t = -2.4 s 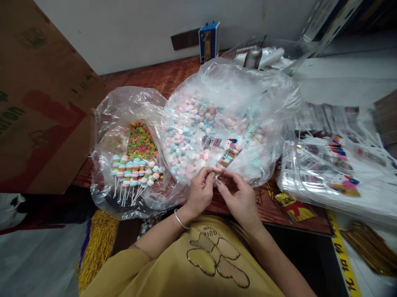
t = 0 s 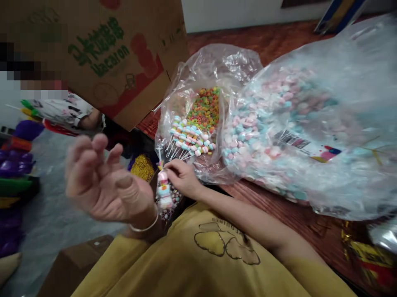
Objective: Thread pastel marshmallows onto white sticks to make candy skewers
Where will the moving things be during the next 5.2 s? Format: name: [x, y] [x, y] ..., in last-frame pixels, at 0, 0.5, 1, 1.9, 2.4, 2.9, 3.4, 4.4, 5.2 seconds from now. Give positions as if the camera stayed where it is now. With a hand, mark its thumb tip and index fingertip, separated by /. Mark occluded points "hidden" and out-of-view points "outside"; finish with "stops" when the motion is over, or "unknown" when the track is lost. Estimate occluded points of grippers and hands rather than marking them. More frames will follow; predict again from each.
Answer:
clear printed candy wrapper: [306, 146] [306, 146] [311, 141] [294, 165] [279, 161] [276, 160] [145, 155] [216, 143] [229, 148]
pastel marshmallow skewer with blue base: [204, 148] [204, 148] [204, 148] [204, 148] [204, 148] [204, 148] [204, 148] [246, 160] [256, 173]
right hand: [166, 171]/[162, 173] [234, 155]/[234, 156] [338, 145]/[327, 152] [311, 172]/[304, 181] [337, 180]/[331, 173] [287, 169]/[282, 168] [181, 155]/[179, 158] [270, 184]/[260, 173] [290, 197]/[281, 191]

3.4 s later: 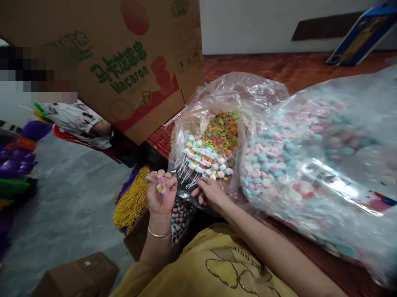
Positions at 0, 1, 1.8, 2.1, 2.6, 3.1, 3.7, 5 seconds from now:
clear printed candy wrapper: [161, 185] [241, 176] [258, 184] [262, 182] [271, 188] [285, 192] [300, 195] [302, 203]
pastel marshmallow skewer with blue base: [218, 174] [274, 197] [288, 215] [278, 212] [279, 210] [278, 207] [287, 206] [286, 201]
left hand: [149, 176]/[155, 180] [237, 162]/[231, 173] [264, 175]/[252, 173] [265, 170]/[260, 169] [282, 169]/[274, 170] [311, 183]/[297, 181] [328, 195]/[314, 201] [336, 198]/[321, 196]
right hand: [195, 180]/[193, 183] [321, 245]/[303, 225] [357, 273]/[337, 257] [325, 257]/[298, 254] [309, 256]/[303, 245] [307, 240]/[285, 240] [308, 239]/[301, 229] [315, 242]/[301, 238]

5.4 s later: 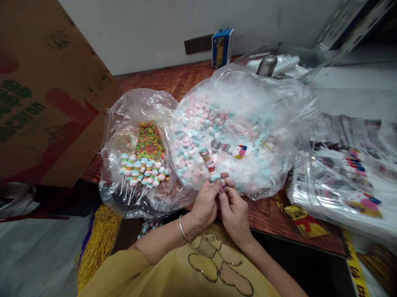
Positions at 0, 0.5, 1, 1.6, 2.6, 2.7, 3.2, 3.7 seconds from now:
clear printed candy wrapper: [210, 165] [215, 167] [216, 172] [220, 178] [232, 186] [243, 194] [247, 187] [241, 175]
pastel marshmallow skewer with blue base: [210, 166] [216, 168] [216, 172] [220, 178] [232, 186] [243, 194] [247, 187] [240, 176]
gold twist tie: hidden hidden hidden hidden [278, 208] [270, 207] [235, 195] [232, 189]
left hand: [222, 180]/[226, 178] [226, 187]/[235, 183] [228, 189]/[227, 185] [231, 195]/[225, 195] [220, 191]/[222, 194] [222, 193]/[227, 196] [228, 196]/[232, 190] [235, 190]/[229, 191]
right hand: [221, 191]/[217, 195] [228, 186]/[227, 196] [227, 193]/[225, 193] [246, 209]/[240, 209] [282, 210]/[277, 209] [273, 213]/[270, 210] [236, 199]/[234, 201] [235, 192]/[235, 190]

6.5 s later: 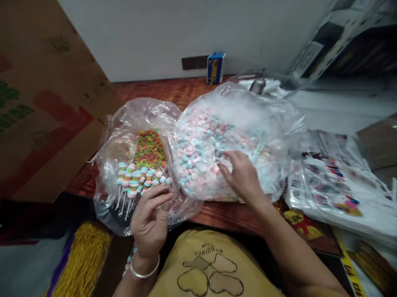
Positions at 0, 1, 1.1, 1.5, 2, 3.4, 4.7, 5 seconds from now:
clear printed candy wrapper: [223, 157] [232, 176] [233, 180] [232, 184] [229, 181] [214, 188] [165, 209] [81, 260]
left hand: [167, 202]/[171, 197] [236, 177]/[232, 176] [238, 180]/[231, 181] [233, 180]/[230, 184] [221, 176]/[218, 181] [211, 177]/[208, 181] [159, 208]/[158, 206] [68, 266]/[81, 253]
right hand: [220, 164]/[219, 156] [252, 185]/[248, 181] [247, 186]/[247, 185] [245, 189]/[252, 200] [252, 192]/[253, 184] [230, 196]/[221, 189] [200, 202]/[196, 200] [141, 214]/[139, 214]

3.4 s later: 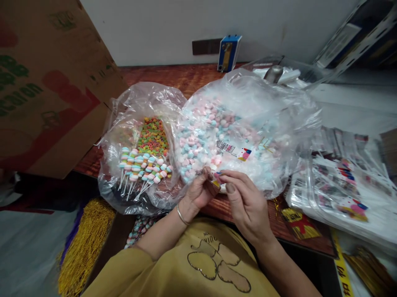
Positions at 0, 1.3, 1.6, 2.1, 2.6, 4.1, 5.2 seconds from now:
clear printed candy wrapper: [212, 178] [159, 194] [82, 230] [105, 204] [156, 175] [172, 175] [187, 169]
pastel marshmallow skewer with pink base: [162, 174] [162, 174] [162, 174] [155, 175] [195, 184] [208, 191] [205, 184]
left hand: [210, 168]/[207, 171] [155, 191]/[155, 190] [71, 233]/[84, 224] [99, 201]/[105, 202] [154, 170]/[153, 174] [175, 171]/[174, 175] [190, 157]/[193, 160]
right hand: [227, 187]/[218, 179] [196, 190]/[193, 188] [141, 197]/[139, 197] [136, 187]/[139, 196] [214, 206]/[202, 199] [231, 220]/[225, 215] [220, 203]/[217, 214]

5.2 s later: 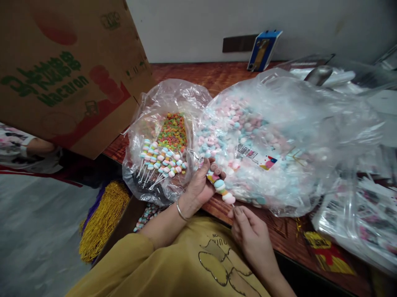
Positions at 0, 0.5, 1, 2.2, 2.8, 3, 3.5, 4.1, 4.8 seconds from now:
clear printed candy wrapper: [205, 168] [208, 167] [214, 162] [220, 168] [225, 163] [214, 163] [228, 164] [223, 168] [246, 164]
pastel marshmallow skewer with pink base: [220, 186] [220, 186] [221, 179] [222, 173] [224, 165] [217, 170] [226, 167] [221, 169] [242, 164]
left hand: [210, 156]/[212, 160] [221, 161]/[220, 167] [215, 162]/[220, 156] [242, 179]/[238, 181] [234, 176]/[243, 170] [228, 162]/[225, 155] [236, 166]/[240, 172] [230, 154]/[230, 154] [248, 186]/[238, 170]
right hand: [235, 209]/[229, 219] [229, 209]/[226, 204] [234, 202]/[224, 209] [233, 196]/[228, 193] [237, 197]/[228, 196] [233, 201]/[231, 194] [236, 197]/[231, 206] [231, 201]/[227, 197] [250, 195]/[244, 191]

